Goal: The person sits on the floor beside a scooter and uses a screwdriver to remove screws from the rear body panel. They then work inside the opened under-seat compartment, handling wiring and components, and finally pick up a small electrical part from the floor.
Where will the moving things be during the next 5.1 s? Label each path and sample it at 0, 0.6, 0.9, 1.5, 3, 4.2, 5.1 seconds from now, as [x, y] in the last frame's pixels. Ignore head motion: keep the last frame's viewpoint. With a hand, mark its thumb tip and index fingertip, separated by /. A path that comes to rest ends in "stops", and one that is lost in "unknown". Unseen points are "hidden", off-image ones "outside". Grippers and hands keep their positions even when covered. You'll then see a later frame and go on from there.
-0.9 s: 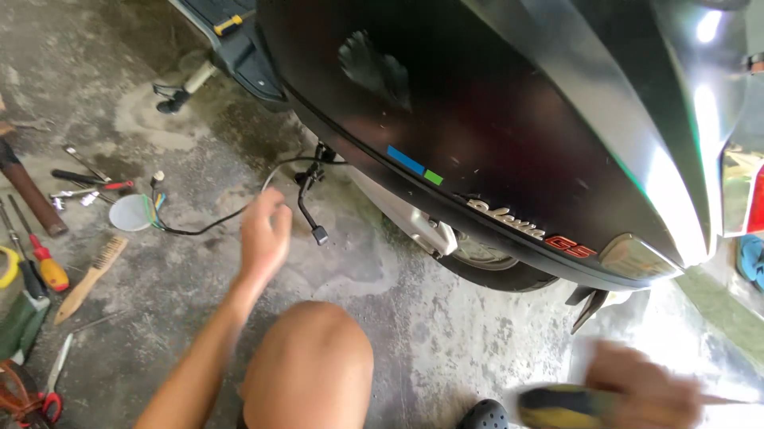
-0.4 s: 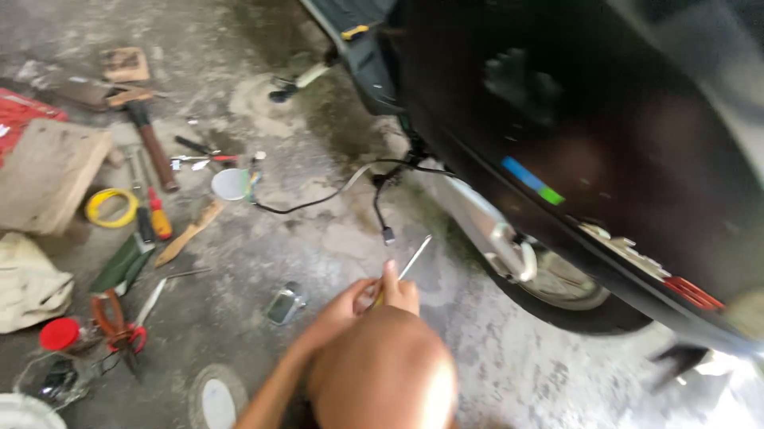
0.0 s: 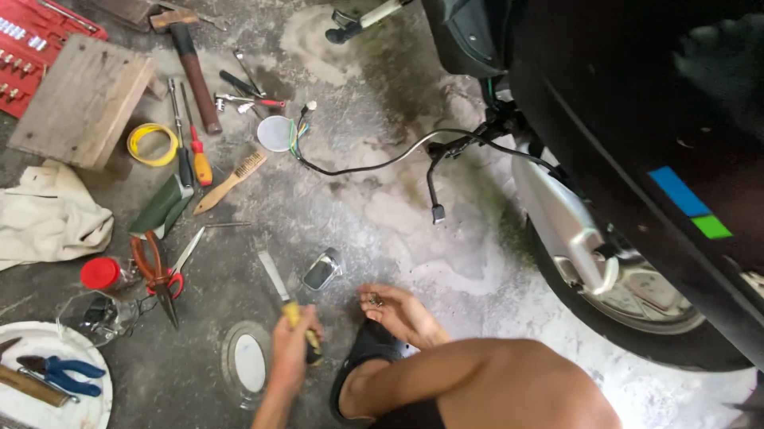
yellow and black handled screwdriver: [290, 310] [290, 300] [302, 300] [358, 272] [289, 288] [334, 283] [296, 265]
small metal screws: [374, 300] [369, 286] [376, 279] hidden hidden [352, 274] hidden
left hand: [316, 309]/[316, 318] [307, 295]/[308, 304] [322, 296]/[325, 300] [371, 265]/[371, 252] [313, 285]/[310, 278] [351, 279]/[348, 268] [316, 259]/[314, 251]
right hand: [376, 290]/[359, 291] [382, 288]/[354, 271] [384, 279]/[366, 266] [385, 252]/[362, 244] [410, 286]/[398, 300] [359, 278]/[354, 265] [352, 291]/[332, 271]

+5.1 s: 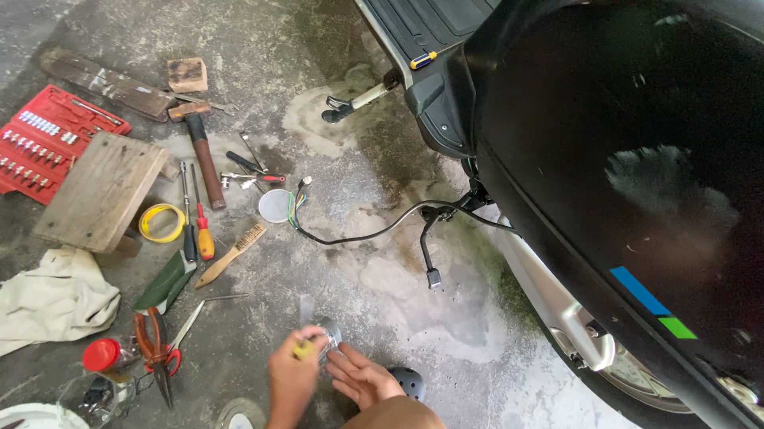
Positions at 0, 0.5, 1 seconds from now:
yellow and black handled screwdriver: [303, 346] [251, 228] [246, 226]
left hand: [324, 338]/[322, 330] [268, 222]/[264, 227] [261, 219]/[256, 219]
right hand: [359, 372]/[339, 350] [382, 389]/[354, 396] [388, 398]/[351, 413]

